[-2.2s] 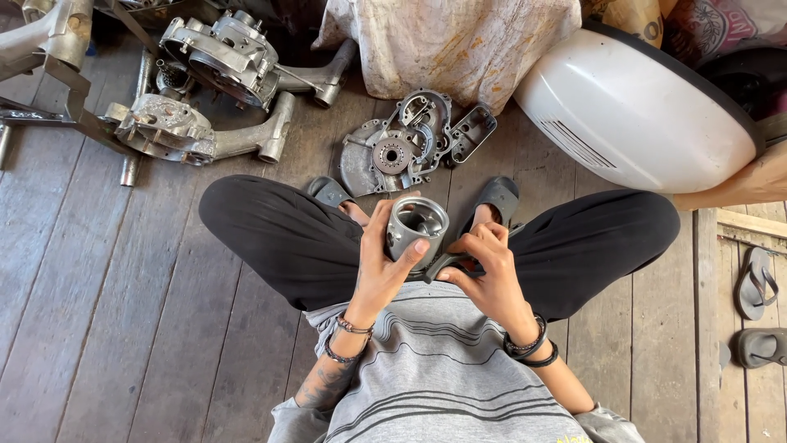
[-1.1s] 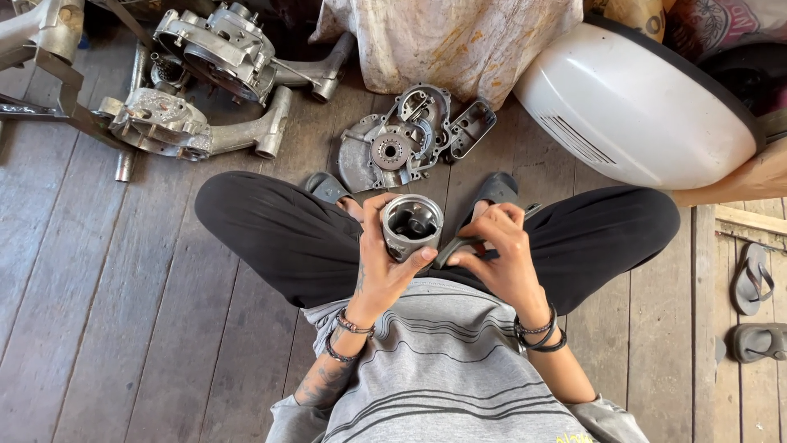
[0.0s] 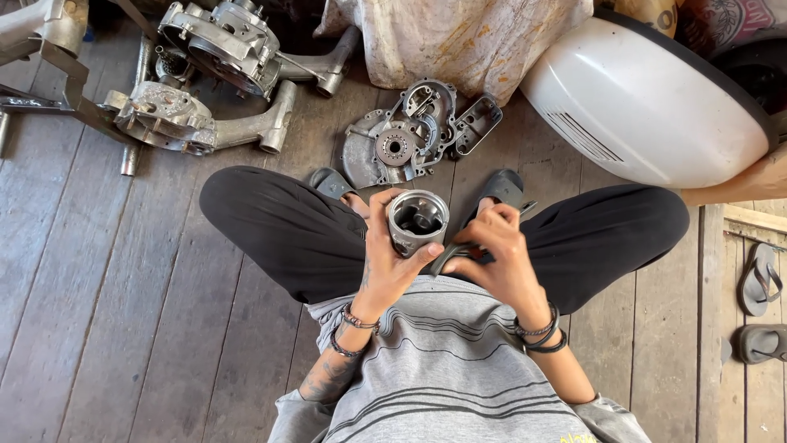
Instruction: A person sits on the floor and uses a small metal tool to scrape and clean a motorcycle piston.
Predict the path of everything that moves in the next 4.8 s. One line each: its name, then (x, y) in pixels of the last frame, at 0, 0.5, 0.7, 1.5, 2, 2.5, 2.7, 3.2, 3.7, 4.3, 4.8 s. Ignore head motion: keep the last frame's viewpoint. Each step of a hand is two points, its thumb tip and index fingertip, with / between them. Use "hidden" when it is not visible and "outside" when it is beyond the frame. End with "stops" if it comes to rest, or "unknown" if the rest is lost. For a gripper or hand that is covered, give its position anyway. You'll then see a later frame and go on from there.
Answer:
silver metal piston: (417, 223) (420, 237) (421, 237) (429, 236) (422, 242) (432, 237) (437, 242) (435, 244) (433, 246) (440, 238) (441, 235)
dark curved metal scraping tool: (469, 249) (488, 221) (466, 253) (482, 246) (469, 277) (469, 273) (482, 259) (480, 263) (476, 269) (490, 246) (484, 256)
left hand: (438, 246)/(402, 193) (397, 230)/(432, 205) (415, 219)/(415, 187) (402, 222)/(426, 196) (420, 230)/(430, 224) (419, 225)/(428, 210) (447, 249)/(432, 208) (446, 237)/(442, 230) (437, 233)/(442, 228) (432, 232)/(438, 208) (448, 246)/(436, 201)
right hand: (440, 273)/(455, 243) (494, 221)/(484, 215) (462, 259)/(464, 249) (466, 245)/(469, 243) (447, 282)/(457, 278) (456, 276)/(462, 268) (475, 264)/(484, 257) (466, 262)/(471, 260) (460, 265)/(466, 266) (467, 269)/(478, 242) (450, 289)/(470, 255)

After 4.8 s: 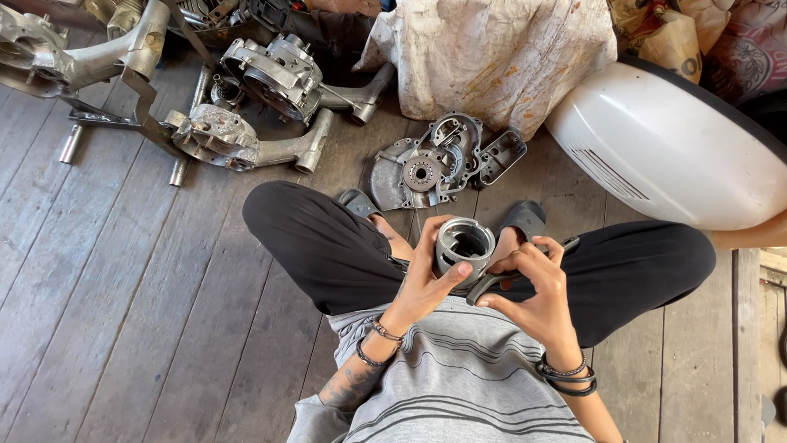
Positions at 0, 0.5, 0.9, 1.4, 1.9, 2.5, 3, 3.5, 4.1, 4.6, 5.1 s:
dark curved metal scraping tool: (504, 276) (513, 266) (513, 270) (514, 269) (516, 271) (512, 276) (514, 273) (517, 267) (525, 265) (522, 272) (536, 261)
left hand: (470, 263)/(460, 220) (468, 264)/(456, 219) (465, 269)/(459, 222) (455, 267)/(457, 224) (461, 269)/(459, 224) (460, 265)/(460, 223) (465, 267)/(463, 225) (463, 267)/(462, 224) (457, 269)/(462, 229) (467, 278)/(467, 230) (473, 283)/(466, 230)
right hand: (469, 305)/(490, 274) (475, 291)/(497, 263) (475, 298)/(495, 267) (481, 294)/(504, 265) (478, 301)/(502, 268) (474, 309)/(493, 272) (476, 302)/(497, 269) (481, 294)/(501, 264) (488, 291)/(506, 260) (485, 300)/(506, 267) (502, 285)/(523, 254)

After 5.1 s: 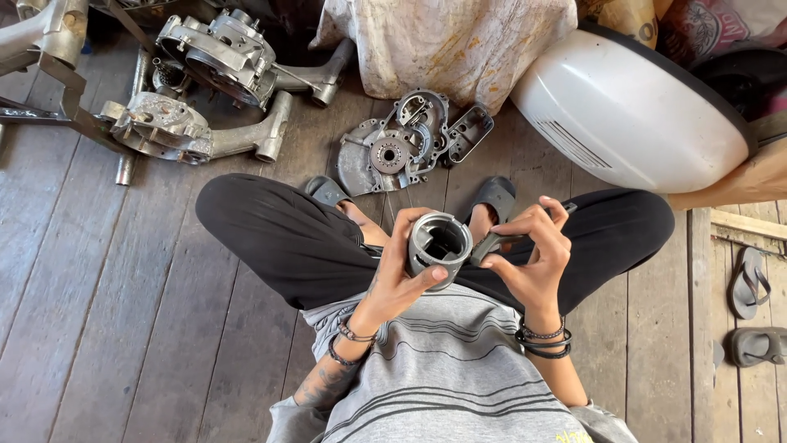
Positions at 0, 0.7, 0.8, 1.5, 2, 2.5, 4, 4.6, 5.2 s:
silver metal piston: (439, 249) (441, 245) (438, 243) (442, 245) (439, 243) (441, 245) (395, 229) (410, 234) (413, 242)
dark curved metal scraping tool: (508, 239) (491, 253) (506, 239) (496, 253) (495, 249) (501, 244) (451, 232) (485, 236) (454, 283)
left hand: (445, 267)/(435, 212) (451, 268)/(437, 216) (445, 265)/(434, 215) (449, 269)/(437, 218) (448, 264)/(435, 216) (450, 266)/(435, 214) (396, 249)/(383, 193) (385, 228)/(406, 195) (409, 237)/(406, 203)
right hand: (475, 266)/(495, 233) (463, 289)/(483, 253) (472, 267)/(494, 239) (462, 290)/(480, 254) (464, 284)/(479, 248) (472, 275)/(486, 241) (443, 240)/(451, 251) (488, 232)/(471, 223) (434, 283)/(436, 280)

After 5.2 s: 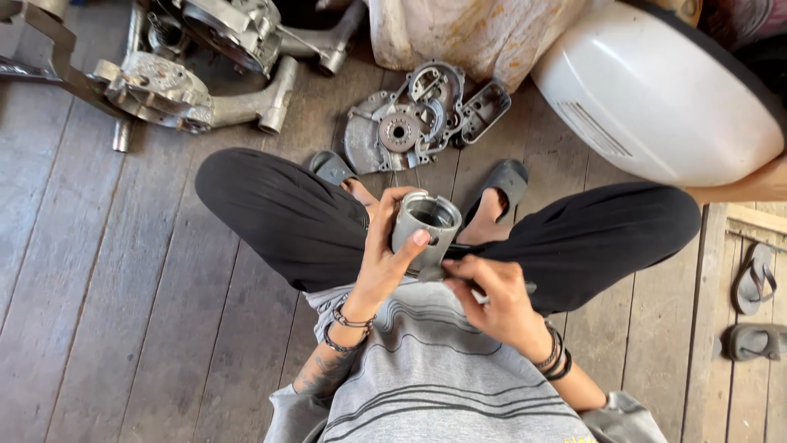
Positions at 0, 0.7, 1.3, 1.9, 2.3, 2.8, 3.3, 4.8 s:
silver metal piston: (424, 234) (429, 229) (442, 244) (441, 247) (439, 247) (421, 238) (426, 245) (429, 244)
dark curved metal scraping tool: (465, 278) (469, 266) (495, 248) (490, 259) (488, 258) (463, 269) (483, 248) (478, 261)
left hand: (420, 229)/(418, 191) (426, 220)/(433, 183) (437, 229)/(451, 199) (439, 237)/(449, 207) (437, 237)/(452, 205) (416, 226)/(429, 191) (424, 240)/(442, 200) (427, 246)/(439, 204)
right hand: (444, 277)/(446, 273) (450, 269)/(457, 268) (476, 254)/(480, 246) (474, 257)/(474, 248) (475, 258)/(476, 250) (445, 272)/(455, 272) (471, 252)/(474, 244) (451, 283)/(465, 261)

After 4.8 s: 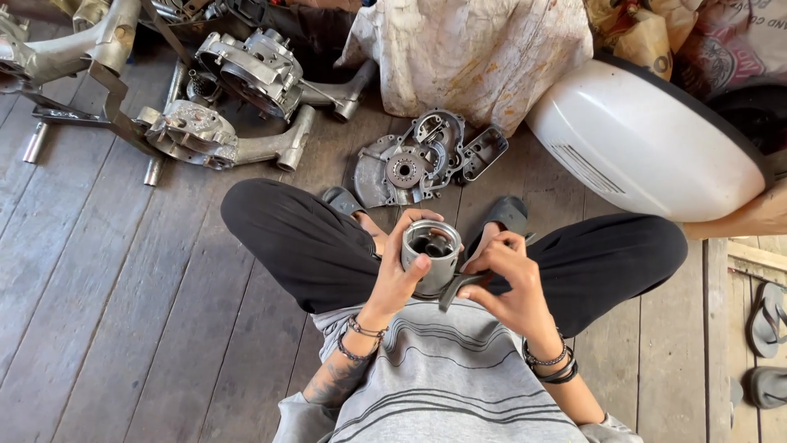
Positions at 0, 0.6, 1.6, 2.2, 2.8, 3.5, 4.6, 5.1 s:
silver metal piston: (432, 256) (431, 259) (432, 259) (435, 257) (436, 259) (441, 256) (453, 262) (461, 265)
dark curved metal scraping tool: (477, 277) (479, 272) (481, 268) (477, 273) (490, 263) (490, 268) (504, 268) (508, 272)
left hand: (429, 255)/(440, 222) (426, 260)/(438, 222) (434, 269)/(435, 224) (448, 270)/(436, 223) (448, 270)/(440, 226) (439, 256)/(440, 223) (444, 249)/(470, 237) (454, 267)/(469, 229)
right hand: (452, 296)/(466, 277) (456, 293)/(470, 274) (460, 288)/(476, 268) (456, 290)/(473, 272) (470, 280)/(485, 263) (466, 281)/(480, 268) (482, 280)/(496, 268) (482, 307)/(498, 274)

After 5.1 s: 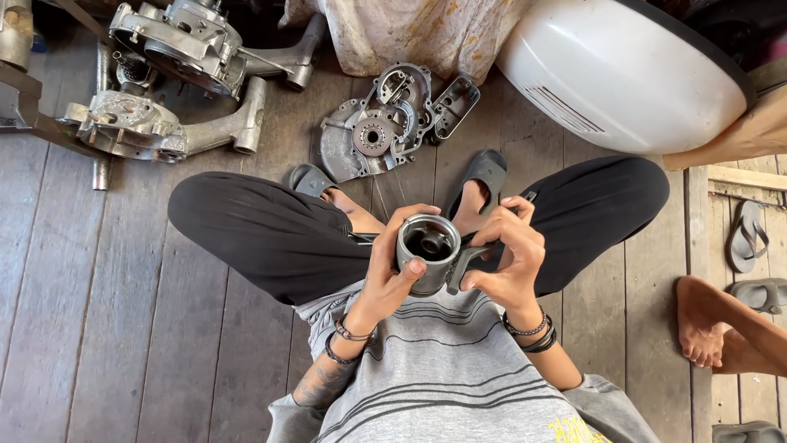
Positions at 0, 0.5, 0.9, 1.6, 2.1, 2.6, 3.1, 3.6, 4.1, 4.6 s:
silver metal piston: (428, 252) (425, 253) (424, 253) (422, 262) (412, 254) (410, 255) (421, 264) (424, 264) (421, 262) (418, 259)
left hand: (418, 259)/(434, 209) (421, 266)/(429, 211) (422, 267)/(429, 209) (385, 231)/(449, 217) (377, 223)/(436, 205) (379, 223)/(440, 210) (390, 230)/(447, 217) (394, 233)/(448, 218) (388, 233)/(444, 214) (388, 238)/(439, 212)
right hand: (456, 292)/(471, 251) (452, 288)/(478, 245) (454, 284)/(481, 245) (460, 280)/(475, 245) (444, 295)/(461, 258) (445, 291)/(463, 255) (459, 276)/(479, 241) (463, 274)/(480, 239) (459, 277)/(478, 240) (450, 282)/(472, 246)

